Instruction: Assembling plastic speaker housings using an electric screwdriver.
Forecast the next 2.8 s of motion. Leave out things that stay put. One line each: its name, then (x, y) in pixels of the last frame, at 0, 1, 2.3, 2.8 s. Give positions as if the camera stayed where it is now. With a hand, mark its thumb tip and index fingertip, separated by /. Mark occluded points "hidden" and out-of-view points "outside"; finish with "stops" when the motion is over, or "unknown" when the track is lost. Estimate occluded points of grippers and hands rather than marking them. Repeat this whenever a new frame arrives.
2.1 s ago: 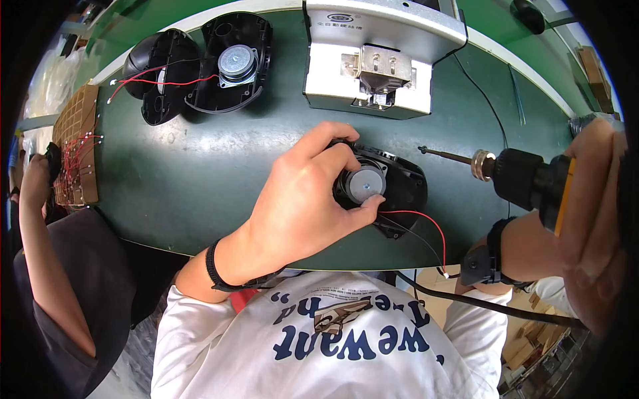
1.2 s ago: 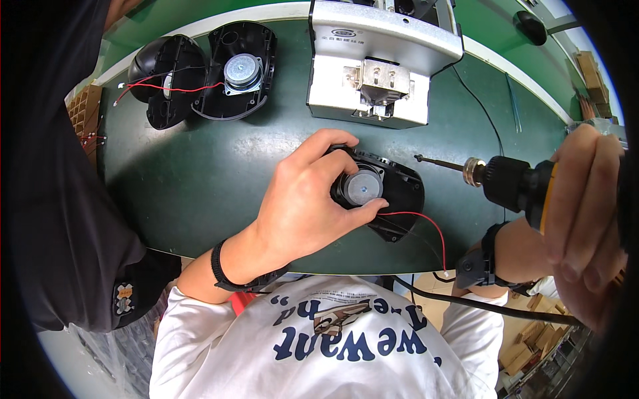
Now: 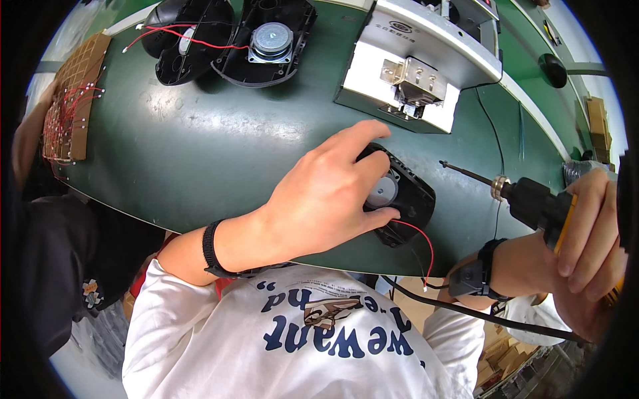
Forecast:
yellow and black electric screwdriver: (557, 217) (550, 219) (545, 210) (577, 235)
black speaker housing with driver and red wire: (381, 193) (380, 192) (375, 188) (308, 178)
left hand: (383, 209)/(377, 175) (376, 206)/(378, 173) (348, 215)/(362, 194) (288, 204)/(291, 194)
right hand: (563, 268)/(586, 266) (551, 278)/(571, 277) (577, 273)/(582, 270) (609, 281)/(610, 280)

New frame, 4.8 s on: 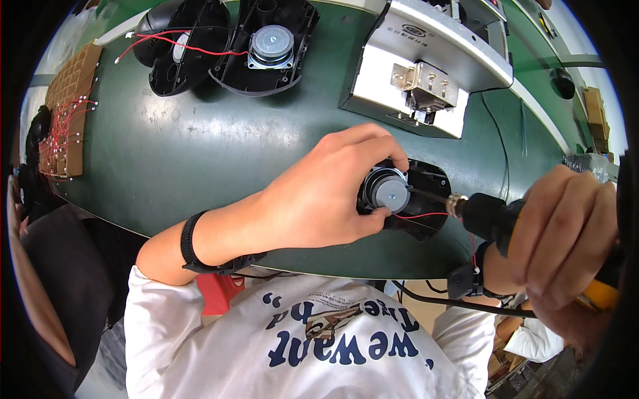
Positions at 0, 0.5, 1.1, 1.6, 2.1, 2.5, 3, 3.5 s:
yellow and black electric screwdriver: (529, 234) (500, 216) (497, 217) (483, 205) (472, 207) (503, 217) (525, 228) (511, 228)
left hand: (377, 206)/(399, 167) (382, 200)/(401, 165) (382, 209)/(392, 173) (385, 203)/(390, 173) (386, 211)/(391, 179) (375, 202)/(380, 175) (360, 195)/(371, 181) (357, 189)/(364, 176)
right hand: (524, 329)/(567, 303) (501, 315)/(551, 279) (497, 319)/(539, 279) (485, 310)/(514, 277) (467, 279)/(505, 258) (516, 289)/(542, 250) (554, 302)/(569, 274) (486, 332)/(521, 285)

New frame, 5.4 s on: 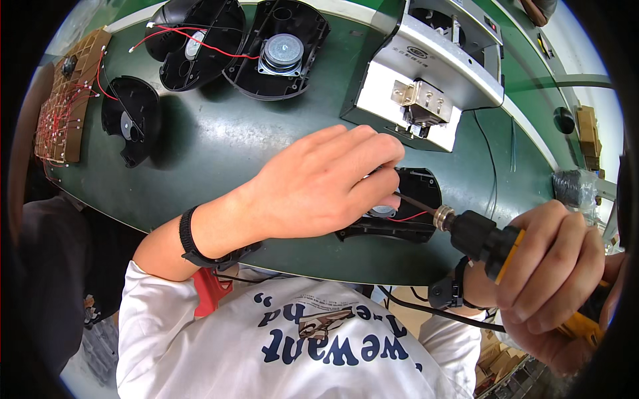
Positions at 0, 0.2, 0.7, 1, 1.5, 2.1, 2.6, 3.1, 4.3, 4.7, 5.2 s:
yellow and black electric screwdriver: (517, 259) (516, 255) (520, 254) (496, 243) (494, 230) (502, 244) (500, 242) (495, 217) (496, 216) (492, 211) (503, 215)
left hand: (383, 202)/(381, 177) (383, 215)/(387, 176) (366, 243)/(378, 233) (368, 247)/(379, 236) (370, 247)/(379, 234) (360, 250)/(376, 234) (363, 251)/(379, 235) (361, 250)/(381, 230) (365, 239)/(388, 225) stops
right hand: (561, 350)/(586, 302) (527, 333)/(556, 306) (538, 224)/(534, 246) (493, 341)/(494, 312) (582, 301)/(563, 272) (574, 328)/(584, 286) (538, 341)/(573, 288) (510, 342)/(564, 248) (512, 346)/(572, 251) (528, 323)/(575, 205) (566, 270)/(576, 161)

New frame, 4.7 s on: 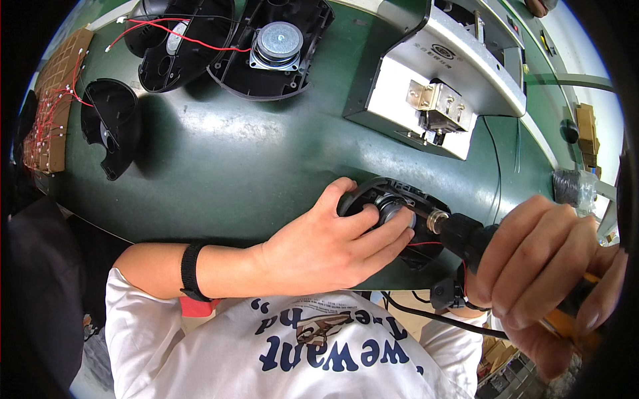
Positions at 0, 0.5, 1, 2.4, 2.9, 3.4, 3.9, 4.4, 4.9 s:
yellow and black electric screwdriver: (514, 261) (525, 267) (520, 281) (520, 278) (511, 276) (510, 272) (516, 277) stops
black speaker housing with driver and red wire: (395, 219) (399, 220) (391, 201) (398, 223) stops
left hand: (370, 247)/(394, 234) (369, 250)/(392, 234) (375, 226)/(375, 197) (394, 261)/(412, 248) (367, 261)/(386, 246) (364, 261)/(383, 243) (363, 264)/(392, 249) (359, 259)/(386, 242) (360, 260)/(386, 240)
right hand: (526, 372)/(593, 274) (569, 334)/(602, 222) (588, 289)/(593, 209) (546, 326)/(544, 318) (550, 235)/(544, 220) (554, 259)/(559, 192) (500, 386)/(562, 314) (548, 304)/(561, 245) (523, 295)/(539, 257)

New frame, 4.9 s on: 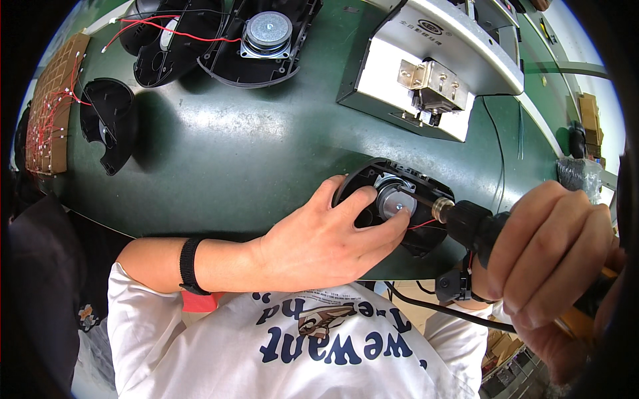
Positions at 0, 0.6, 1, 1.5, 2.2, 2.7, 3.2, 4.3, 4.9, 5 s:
yellow and black electric screwdriver: (521, 252) (500, 238) (491, 236) (480, 243) (500, 262) (573, 281) (597, 196) (521, 287) (501, 278) (501, 278)
black speaker housing with driver and red wire: (395, 205) (396, 202) (397, 202) (398, 202) (398, 203) (398, 201) (386, 195) stops
left hand: (358, 247)/(384, 226) (361, 246)/(382, 227) (363, 246)/(385, 228) (370, 253)/(388, 224) (370, 252)/(385, 223) (360, 243)/(393, 222) (355, 229)/(381, 208) (354, 221)/(383, 207) stops
right hand: (530, 270)/(546, 228) (479, 366)/(564, 265) (464, 357)/(543, 247) (412, 355)/(499, 236) (436, 320)/(502, 232) unknown

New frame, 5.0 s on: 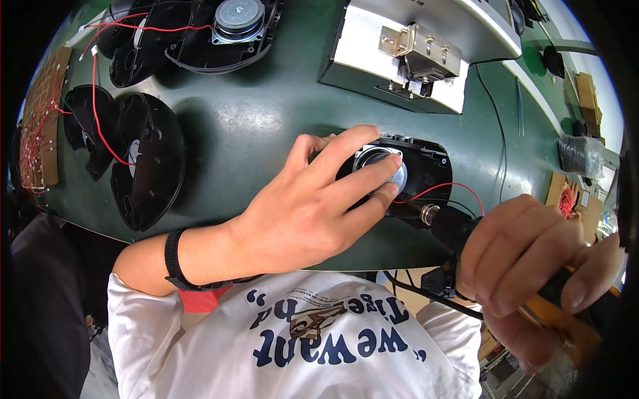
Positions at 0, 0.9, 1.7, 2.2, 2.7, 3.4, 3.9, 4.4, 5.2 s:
yellow and black electric screwdriver: (514, 269) (506, 277) (497, 283) (515, 306) (601, 257) (548, 182) (560, 179) (560, 211) hidden
black speaker housing with driver and red wire: (388, 180) (388, 177) (389, 177) (387, 175) (371, 188) outside hidden hidden hidden
black speaker housing with driver and red wire: (147, 161) (147, 161) (147, 161) (147, 161) (147, 161) (147, 161) (147, 161) (156, 146) (346, 180)
left hand: (349, 209)/(379, 189) (348, 212)/(381, 188) (355, 211)/(383, 188) (357, 210)/(385, 188) (337, 231)/(370, 193) outside unknown
right hand: (491, 378)/(577, 295) (472, 391)/(559, 314) (436, 378)/(517, 330) (442, 362)/(508, 307) (592, 255)/(612, 202) (512, 194)/(535, 143) (526, 179)/(548, 137) (542, 206)/(559, 162) unknown

